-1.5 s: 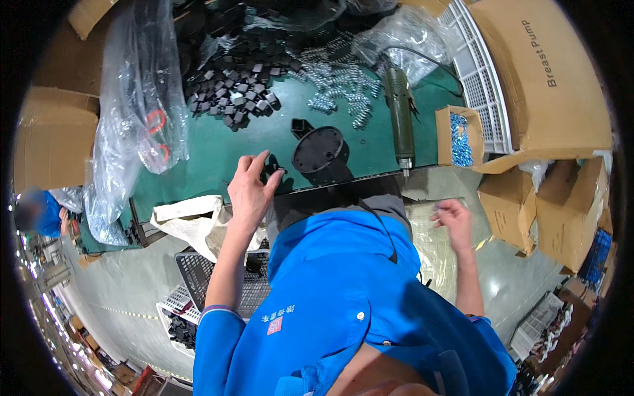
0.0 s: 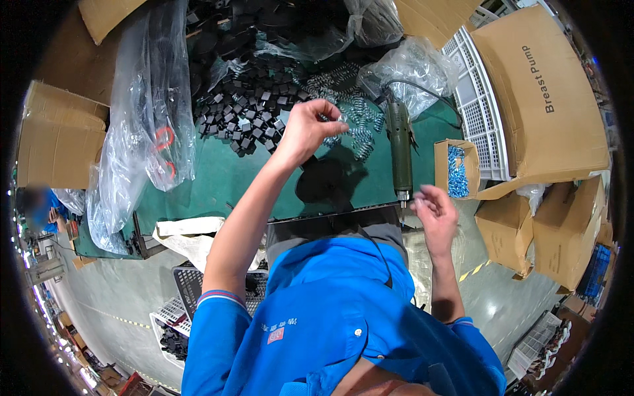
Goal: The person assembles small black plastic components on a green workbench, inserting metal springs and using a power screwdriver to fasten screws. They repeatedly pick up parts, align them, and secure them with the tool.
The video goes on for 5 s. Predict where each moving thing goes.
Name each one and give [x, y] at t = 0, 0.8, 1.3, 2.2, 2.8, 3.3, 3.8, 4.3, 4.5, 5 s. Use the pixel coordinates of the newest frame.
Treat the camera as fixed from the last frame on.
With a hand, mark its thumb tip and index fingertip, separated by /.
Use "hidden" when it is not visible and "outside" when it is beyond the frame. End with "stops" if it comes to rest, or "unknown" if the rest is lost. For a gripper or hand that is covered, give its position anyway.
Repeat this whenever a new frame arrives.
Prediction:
round black plastic housing: [323, 180] [323, 180] [323, 180] [323, 180] [323, 180] [324, 181] [327, 188] [328, 211] [329, 213] [316, 216]
small metal spring: [339, 119] [284, 169] [287, 160] [309, 153] [306, 156] hidden hidden hidden hidden hidden
small square black plastic cap: hidden hidden [296, 111] [330, 152] [315, 152] [316, 150] [320, 157] [325, 177] [328, 180] [336, 189]
left hand: [346, 130]/[337, 124] [276, 163]/[281, 162] [290, 165]/[287, 157] [311, 159]/[305, 152] [313, 158]/[306, 153] [310, 164]/[299, 144] [302, 179]/[315, 174] [309, 192]/[322, 182] [310, 198]/[320, 186] [317, 202]/[317, 181]
right hand: [416, 201]/[422, 187] [343, 146]/[347, 136] [291, 121]/[297, 108] [332, 161]/[326, 147] [324, 158]/[312, 147] [320, 156]/[307, 141] [326, 168]/[313, 147] [327, 188]/[326, 169] [329, 190]/[330, 173] [332, 201]/[334, 186]

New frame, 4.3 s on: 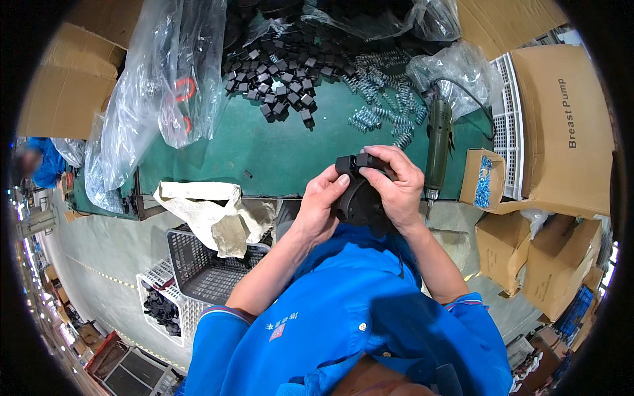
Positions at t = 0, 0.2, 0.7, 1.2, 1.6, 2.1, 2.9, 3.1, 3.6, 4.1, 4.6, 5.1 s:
round black plastic housing: [361, 196] [361, 199] [346, 200] [353, 190] [334, 185] [333, 178] stops
dark green electric screwdriver: [438, 144] [438, 144] [438, 144] [438, 144] [438, 144] [452, 146] [464, 125] [464, 126] [462, 134] [460, 133] [456, 150] [503, 131]
small square black plastic cap: [364, 160] [366, 164] [372, 175] [360, 173] [366, 174] [364, 170] [372, 176] [372, 175] [371, 176] [372, 176] [372, 176] [368, 172]
small blue screw: hidden hidden hidden hidden hidden [431, 227] [381, 171] [381, 171] [380, 172] [378, 171] [372, 170] [368, 170]
left hand: [345, 173]/[357, 165] [343, 179]/[354, 168] [351, 185]/[352, 163] [354, 187]/[357, 165] [351, 186]/[354, 170] [355, 181]/[360, 162] [361, 184]/[358, 174] stops
right hand: [363, 172]/[367, 152] [365, 175]/[370, 157] [366, 187]/[370, 171] [375, 181]/[369, 168] [435, 154]/[456, 141] [438, 154]/[445, 143] [415, 133]/[433, 95] [414, 137]/[433, 96] [415, 139]/[435, 99] [413, 141]/[437, 103] [394, 159]/[416, 115] [460, 149]/[462, 107]

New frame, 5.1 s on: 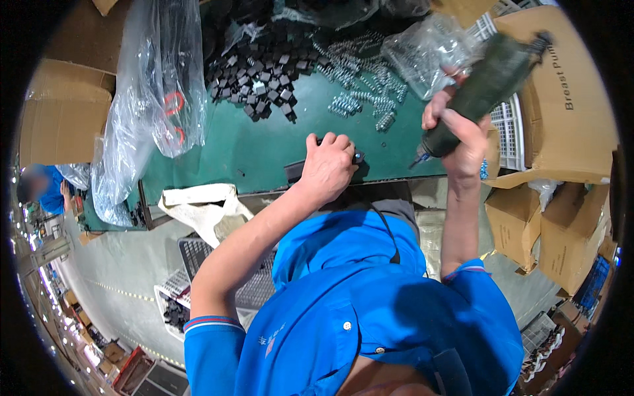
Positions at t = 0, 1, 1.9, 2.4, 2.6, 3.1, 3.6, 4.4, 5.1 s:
round black plastic housing: hidden hidden [254, 77] [328, 155] stops
dark green electric screwdriver: [479, 93] [441, 122] stops
small metal spring: hidden hidden hidden hidden hidden hidden [296, 116] [316, 122] [316, 122]
small square black plastic cap: hidden hidden hidden hidden hidden hidden hidden [288, 113] [322, 145]
small blue screw: hidden hidden [476, 181] [441, 202] [440, 202] [441, 198] [444, 195] hidden hidden
left hand: [352, 169]/[350, 153] [266, 190]/[265, 180] [245, 96]/[258, 97] [318, 180]/[310, 192] [319, 144]/[312, 145] [336, 110]/[335, 110] [294, 121]/[290, 115] [296, 116]/[284, 112] [319, 159]/[310, 140]
right hand: [437, 119]/[436, 78] [481, 141]/[485, 137] [481, 182]/[482, 181] [441, 204]/[450, 193] [436, 207]/[446, 191] [438, 202]/[446, 189] [440, 201]/[449, 187] [416, 172]/[420, 160] [323, 154]/[327, 136]

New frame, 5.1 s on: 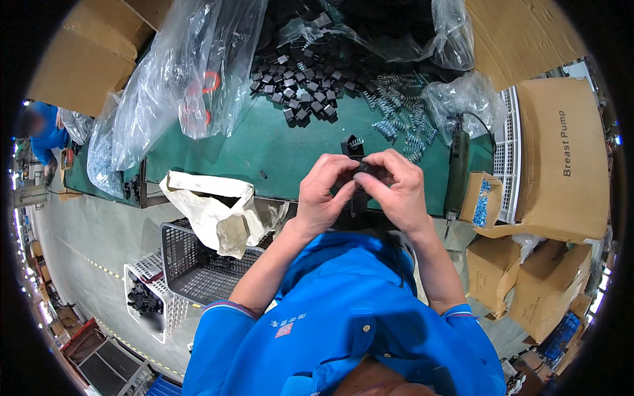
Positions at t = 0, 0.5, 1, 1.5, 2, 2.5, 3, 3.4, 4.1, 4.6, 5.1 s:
round black plastic housing: [357, 180] [362, 176] [359, 175] [364, 191] [360, 207] [366, 201] [356, 198] [357, 188] stops
dark green electric screwdriver: [458, 170] [458, 170] [458, 170] [458, 170] [458, 170] [458, 170] [458, 170] [458, 170] [509, 167] [494, 158] [487, 158]
small square black plastic cap: [361, 168] [372, 137] [371, 137] [376, 153] [390, 177] [384, 183] [389, 188] [393, 184] [400, 184] stops
small blue screw: hidden hidden hidden [445, 237] [445, 237] [445, 237] [445, 237] [442, 228] [434, 207] [422, 185] [421, 183]
left hand: [352, 181]/[350, 160] [355, 167]/[336, 143] [354, 168]/[339, 148] [350, 164]/[362, 158] [370, 180]/[380, 177] [379, 194]/[386, 171] [380, 197]/[389, 177] [382, 194]/[388, 175] [389, 193]/[390, 179] stops
right hand: [361, 177]/[368, 161] [367, 139]/[370, 133] [364, 139]/[367, 134] [372, 160]/[377, 148] [385, 189]/[393, 178] [391, 195]/[392, 182] [393, 196]/[395, 183] [439, 183]/[468, 165] [484, 171]/[494, 148] [452, 160]/[468, 137] [447, 161]/[464, 139]

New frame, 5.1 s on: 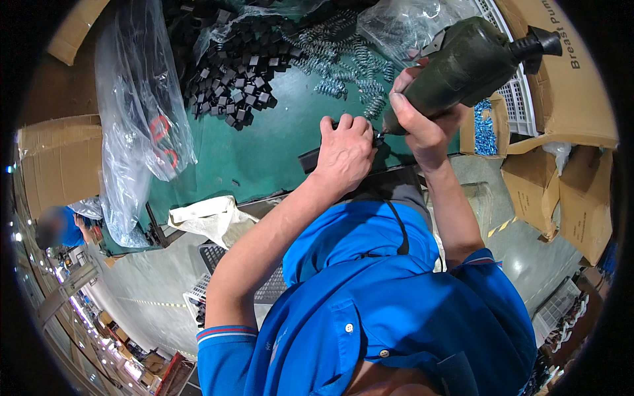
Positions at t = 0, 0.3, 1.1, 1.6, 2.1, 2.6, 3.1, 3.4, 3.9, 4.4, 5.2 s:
round black plastic housing: [337, 154] [337, 154] [337, 151] [314, 181] hidden hidden hidden hidden hidden hidden hidden
round black plastic housing: hidden hidden hidden hidden hidden [188, 24] [329, 148] stops
dark green electric screwdriver: [451, 75] [449, 76] [509, 86] [430, 98] stops
small metal spring: hidden hidden hidden hidden hidden hidden hidden hidden hidden [301, 91] [323, 114]
small square black plastic cap: [377, 141] [378, 140] [374, 136] [332, 166] hidden hidden hidden hidden hidden hidden hidden
small blue screw: [379, 137] [378, 137] [374, 133] [332, 162] hidden hidden hidden hidden hidden hidden hidden
small blue screw: hidden hidden hidden hidden hidden [482, 163] [420, 183] [418, 184] [416, 186] [414, 184] [419, 181]
left hand: [370, 153]/[367, 134] [370, 154]/[367, 135] [369, 151]/[365, 133] [331, 180]/[320, 163] [229, 119]/[217, 108] [199, 31]/[195, 31] [294, 164]/[308, 151] [298, 108]/[316, 85] [336, 64]/[339, 58] [303, 97]/[299, 90] [262, 67]/[246, 65]
right hand: [395, 101]/[408, 63] [392, 102]/[408, 60] [444, 113]/[443, 53] [448, 108]/[464, 89] [482, 125]/[487, 125] [482, 166]/[482, 165] [429, 184]/[423, 188] [425, 180]/[419, 189] [419, 183]/[412, 191] [419, 183]/[408, 186] [426, 178]/[408, 176]

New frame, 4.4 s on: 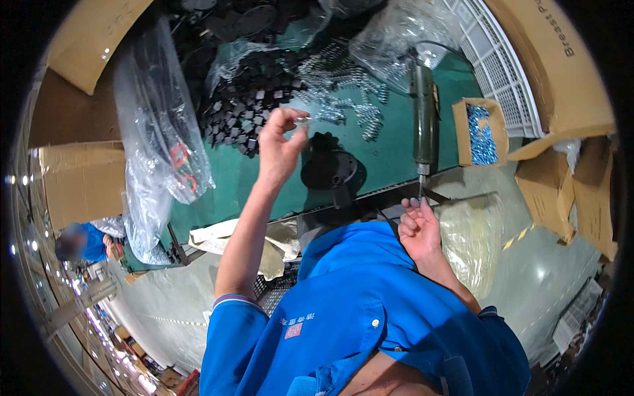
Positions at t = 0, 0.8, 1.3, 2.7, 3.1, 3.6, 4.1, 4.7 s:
round black plastic housing: [330, 171] [330, 171] [330, 171] [339, 164] [341, 171] [340, 194] [340, 198] [356, 194]
small metal spring: [303, 120] [326, 140] [326, 140] hidden hidden hidden hidden hidden
small square black plastic cap: hidden hidden [270, 107] [334, 129] [330, 135] [345, 160] [355, 155] [371, 159]
left hand: [305, 125]/[301, 119] [269, 98]/[254, 98] [274, 118]/[264, 112] [335, 160]/[317, 143] [312, 157]/[326, 149] [327, 170]/[334, 156] [332, 164]/[336, 166] [348, 174]/[349, 157]
right hand: [424, 198]/[413, 202] [431, 192]/[412, 192] [395, 195]/[387, 188] [329, 136]/[330, 125] [334, 142]/[334, 129] [350, 169]/[348, 152] [356, 165]/[357, 153] [368, 170]/[372, 157]

